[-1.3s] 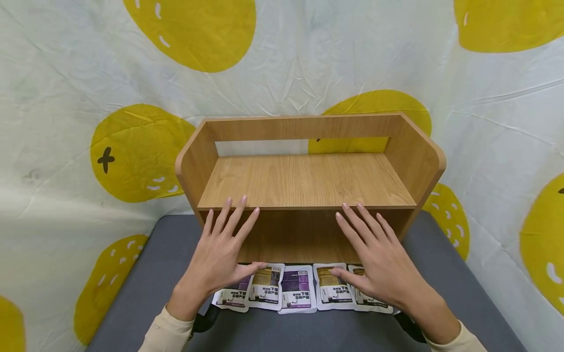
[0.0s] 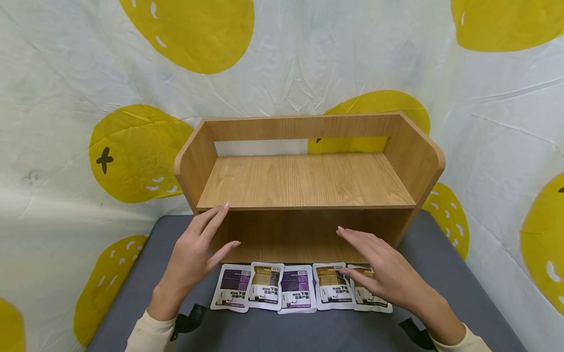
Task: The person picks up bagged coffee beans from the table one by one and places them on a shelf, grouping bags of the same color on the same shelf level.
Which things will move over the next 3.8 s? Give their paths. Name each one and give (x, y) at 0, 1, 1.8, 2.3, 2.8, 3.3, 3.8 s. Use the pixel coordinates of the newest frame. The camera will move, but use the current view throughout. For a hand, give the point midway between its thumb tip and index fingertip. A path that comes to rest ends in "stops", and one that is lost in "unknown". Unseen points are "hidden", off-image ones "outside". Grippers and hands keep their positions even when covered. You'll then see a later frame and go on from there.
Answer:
left hand: (237, 226) (180, 198) (190, 192) (193, 192) stops
right hand: (345, 253) (355, 258) (365, 262) (371, 265) (373, 270) (376, 284) (376, 287)

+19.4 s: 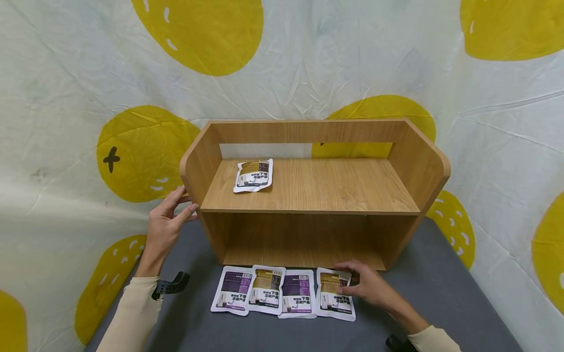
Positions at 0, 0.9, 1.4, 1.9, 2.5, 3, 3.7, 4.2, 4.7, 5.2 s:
yellow and white coffee bag: (335, 294) (337, 298) (338, 301) (337, 298) (337, 298) (339, 294) (336, 281) (329, 266) (325, 248) (322, 232)
right hand: (341, 281) (338, 293) (339, 293) (339, 290) (342, 288) (344, 285) (341, 273) (338, 259) (337, 241) (335, 224)

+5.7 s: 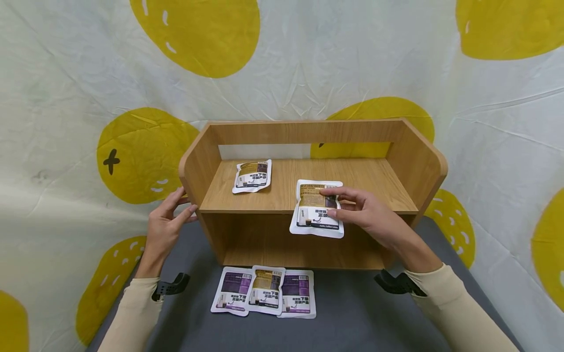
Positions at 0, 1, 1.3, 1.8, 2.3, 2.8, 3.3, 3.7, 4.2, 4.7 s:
yellow and white coffee bag: (317, 208) (308, 181) (304, 178) (300, 175) stops
right hand: (331, 205) (321, 176) (317, 175) (311, 171) (309, 172) (310, 173) (317, 178) (322, 190) (314, 214) (306, 233)

